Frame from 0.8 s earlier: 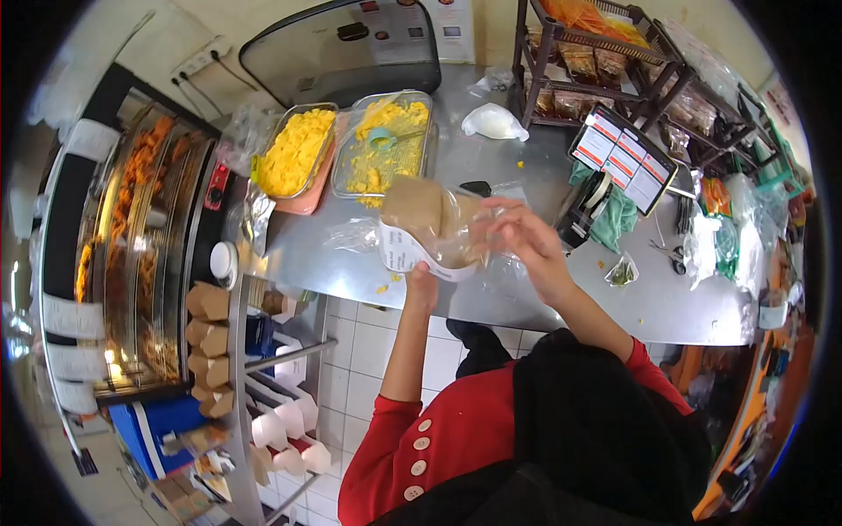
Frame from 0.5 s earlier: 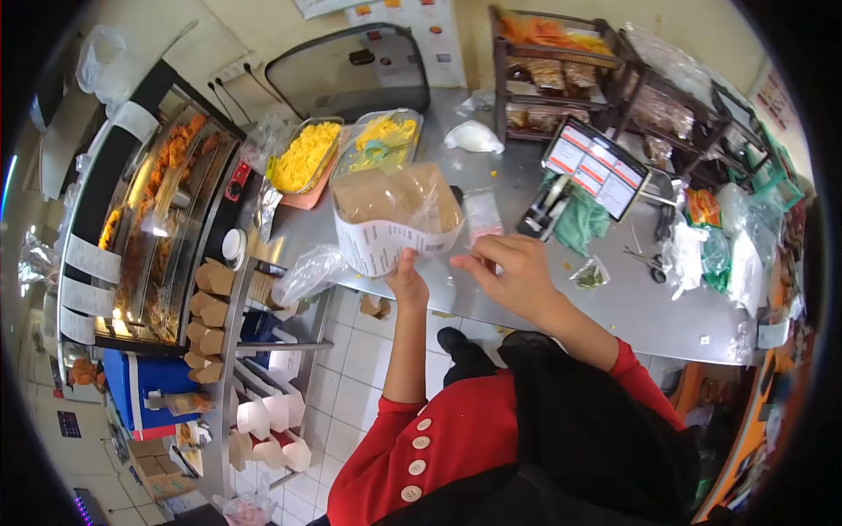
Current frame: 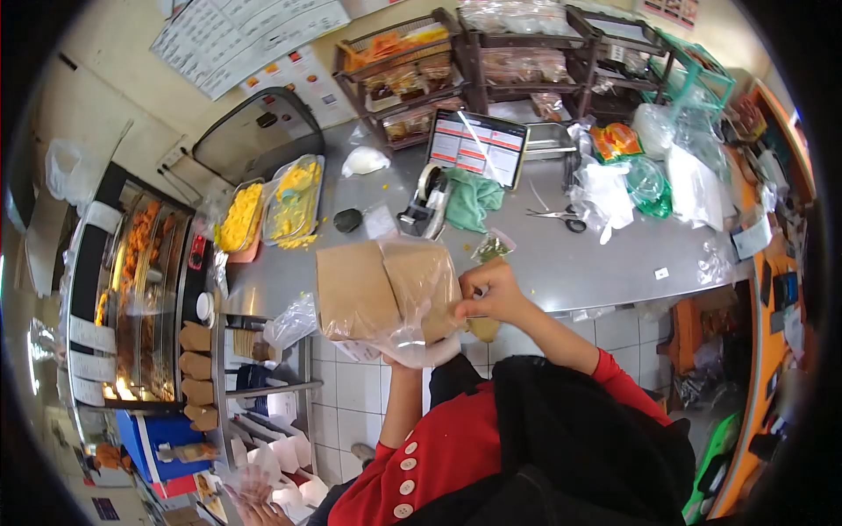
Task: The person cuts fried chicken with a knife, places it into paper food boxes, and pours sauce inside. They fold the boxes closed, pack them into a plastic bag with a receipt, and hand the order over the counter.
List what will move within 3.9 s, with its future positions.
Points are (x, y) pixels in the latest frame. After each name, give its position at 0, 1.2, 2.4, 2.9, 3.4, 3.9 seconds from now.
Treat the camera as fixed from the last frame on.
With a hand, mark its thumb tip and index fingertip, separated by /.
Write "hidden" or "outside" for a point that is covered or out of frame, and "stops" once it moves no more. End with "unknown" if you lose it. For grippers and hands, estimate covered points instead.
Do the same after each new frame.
clear plastic bag with paper food boxes and receipt: (388, 296) (459, 143) (788, 270) hidden hidden hidden
left hand: (374, 342)/(383, 286) (436, 158)/(448, 153) (780, 269)/(775, 260) (804, 274)/(801, 243) (804, 276)/(806, 243) unknown
right hand: (446, 310)/(469, 304) (505, 181)/(548, 129) (793, 295)/(798, 290) unknown

